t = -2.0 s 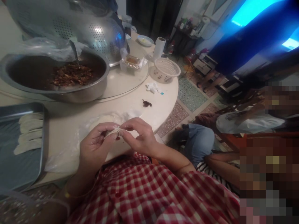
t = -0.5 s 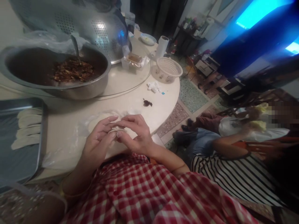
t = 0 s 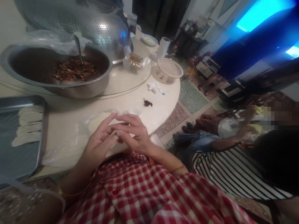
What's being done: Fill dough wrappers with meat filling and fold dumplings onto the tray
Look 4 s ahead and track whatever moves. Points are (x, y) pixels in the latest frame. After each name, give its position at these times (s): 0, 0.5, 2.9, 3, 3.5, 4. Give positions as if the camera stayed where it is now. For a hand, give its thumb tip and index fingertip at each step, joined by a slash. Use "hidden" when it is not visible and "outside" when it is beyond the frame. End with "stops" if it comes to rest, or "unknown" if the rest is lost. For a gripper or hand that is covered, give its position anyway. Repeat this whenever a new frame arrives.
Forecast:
folded crescent dumpling: (115, 133) (131, 141) (138, 141) (137, 141) stops
left hand: (119, 132)/(116, 114) (132, 141)/(135, 140) (139, 143)/(142, 139) (137, 141)/(140, 139) (133, 139)/(139, 137) (132, 138)/(137, 135)
right hand: (120, 132)/(113, 127) (133, 115)/(116, 123) (137, 124)/(134, 123) (136, 124)/(132, 124) (137, 124)/(129, 123) (136, 127)/(128, 122)

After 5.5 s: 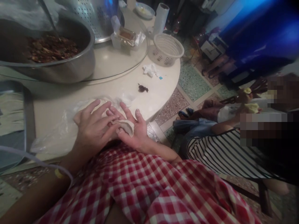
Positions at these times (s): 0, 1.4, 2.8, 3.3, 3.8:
folded crescent dumpling: (123, 128) (119, 129) (125, 129) (120, 127) (88, 131)
left hand: (117, 123)/(118, 118) (109, 123)/(115, 121) (117, 130)/(123, 128) (109, 126)/(113, 119) (81, 129)/(84, 122)
right hand: (135, 110)/(119, 102) (132, 109)/(113, 101) (122, 113)/(108, 107) (123, 112)/(109, 107) (99, 109)/(75, 106)

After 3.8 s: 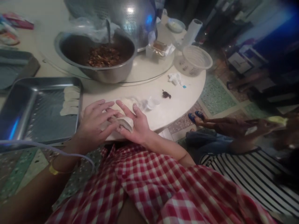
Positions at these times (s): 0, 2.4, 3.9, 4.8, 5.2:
folded crescent dumpling: (123, 124) (73, 123) (65, 120) stops
left hand: (118, 122)/(120, 116) (70, 119)/(75, 121) (123, 99)/(124, 100) (120, 97)/(122, 100) unknown
right hand: (131, 107)/(115, 102) (139, 95)/(126, 96) (131, 106)/(128, 104) (123, 100)/(123, 100) (123, 100)/(122, 98)

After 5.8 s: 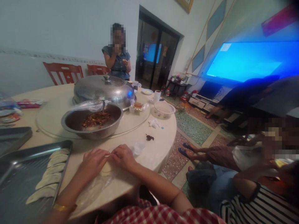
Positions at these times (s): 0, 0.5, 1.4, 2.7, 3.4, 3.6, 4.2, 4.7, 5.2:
round dough wrapper: (107, 166) (106, 164) (100, 151) (108, 149) (110, 165) (109, 161) (109, 151) (101, 148) (95, 152)
metal spoon: (103, 108) (103, 108) (103, 108) (103, 108) (103, 108) (103, 108) (103, 108) (103, 108) (99, 113)
left hand: (107, 156)/(109, 156) (104, 161)/(104, 161) (92, 146)/(108, 138) (92, 146)/(109, 139) (100, 155)/(113, 148) (97, 155)/(111, 146) (98, 144)/(110, 138) (96, 143)/(104, 135) (88, 148)/(101, 139)
right hand: (110, 156)/(110, 157) (107, 159)/(107, 160) (106, 157)/(102, 159) (107, 137)/(109, 140) (106, 153)/(108, 156) (108, 149)/(109, 153) (101, 150)/(101, 149) (109, 109)/(107, 110) (98, 112)/(99, 116)

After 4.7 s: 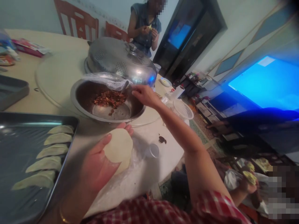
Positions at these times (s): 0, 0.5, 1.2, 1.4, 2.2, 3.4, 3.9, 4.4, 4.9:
round dough wrapper: (118, 145) (111, 151) stops
metal spoon: (124, 88) (120, 94) (126, 94) (127, 97) (121, 97) (126, 94) (122, 102) (112, 99) (116, 98)
left hand: (112, 135)/(121, 125) (101, 139)/(117, 131) (100, 139)/(117, 130) (102, 139)/(118, 129) (100, 138)/(117, 129) (100, 139)/(117, 130) (101, 139)/(118, 130) stops
right hand: (132, 93)/(130, 93) (120, 93)/(118, 97) (130, 89)/(129, 94) (131, 92)/(131, 97) (123, 94)/(120, 96) (133, 90)/(129, 92) (123, 96)/(125, 99) (113, 96)/(113, 101) (119, 98)/(118, 101)

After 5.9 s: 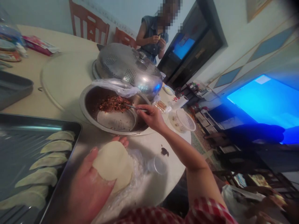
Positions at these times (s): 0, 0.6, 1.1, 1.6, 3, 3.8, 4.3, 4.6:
round dough wrapper: (111, 161) (113, 155) (116, 153) (117, 155) (118, 155) (118, 154) (118, 156) (118, 158)
metal spoon: (131, 106) (138, 149) (136, 164) (134, 173) (140, 161) (142, 138) (133, 102) (131, 103)
left hand: (102, 150)/(117, 140) (98, 145)/(116, 136) (99, 144)/(119, 137) (104, 144)/(121, 137) (102, 143)/(123, 135) (101, 143)/(122, 136) (104, 144)/(122, 137) (105, 144)/(122, 138)
right hand: (136, 111)/(134, 109) (160, 157)/(153, 157) (161, 186)/(148, 178) (142, 199)/(140, 190) (166, 176)/(153, 177) (162, 151)/(154, 146) (142, 95)/(140, 101) (136, 94)/(137, 96)

